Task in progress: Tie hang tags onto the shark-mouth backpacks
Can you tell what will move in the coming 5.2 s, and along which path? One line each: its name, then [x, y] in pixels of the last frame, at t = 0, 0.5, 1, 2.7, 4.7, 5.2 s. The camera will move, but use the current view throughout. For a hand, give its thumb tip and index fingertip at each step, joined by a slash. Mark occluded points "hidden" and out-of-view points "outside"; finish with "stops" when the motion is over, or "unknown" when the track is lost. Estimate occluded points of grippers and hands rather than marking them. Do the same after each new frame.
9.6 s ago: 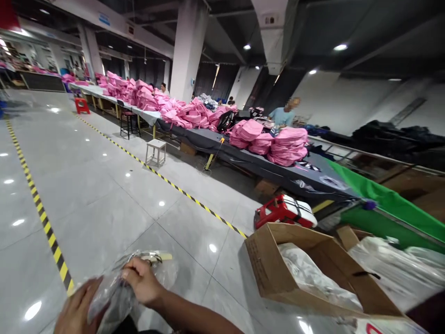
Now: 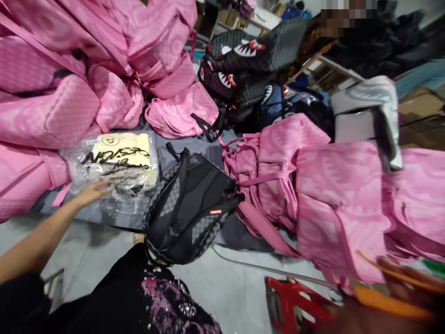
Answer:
orange tagging gun: hidden outside [233, 201] hidden hidden [233, 235]
black checkered backpack: [189, 206] [190, 207] [185, 206] [188, 203] hidden [240, 215]

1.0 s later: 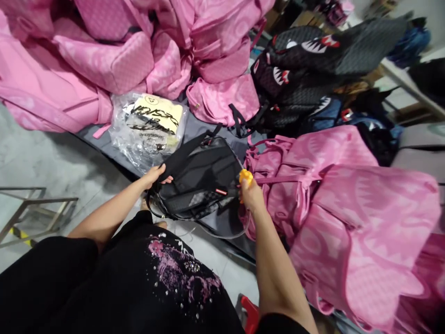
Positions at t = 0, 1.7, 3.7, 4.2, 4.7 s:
orange tagging gun: [245, 178] hidden hidden [233, 204] hidden
black checkered backpack: [196, 178] [200, 177] hidden [248, 190] hidden
left hand: [168, 165]/[171, 174] [194, 195]/[196, 195] unknown

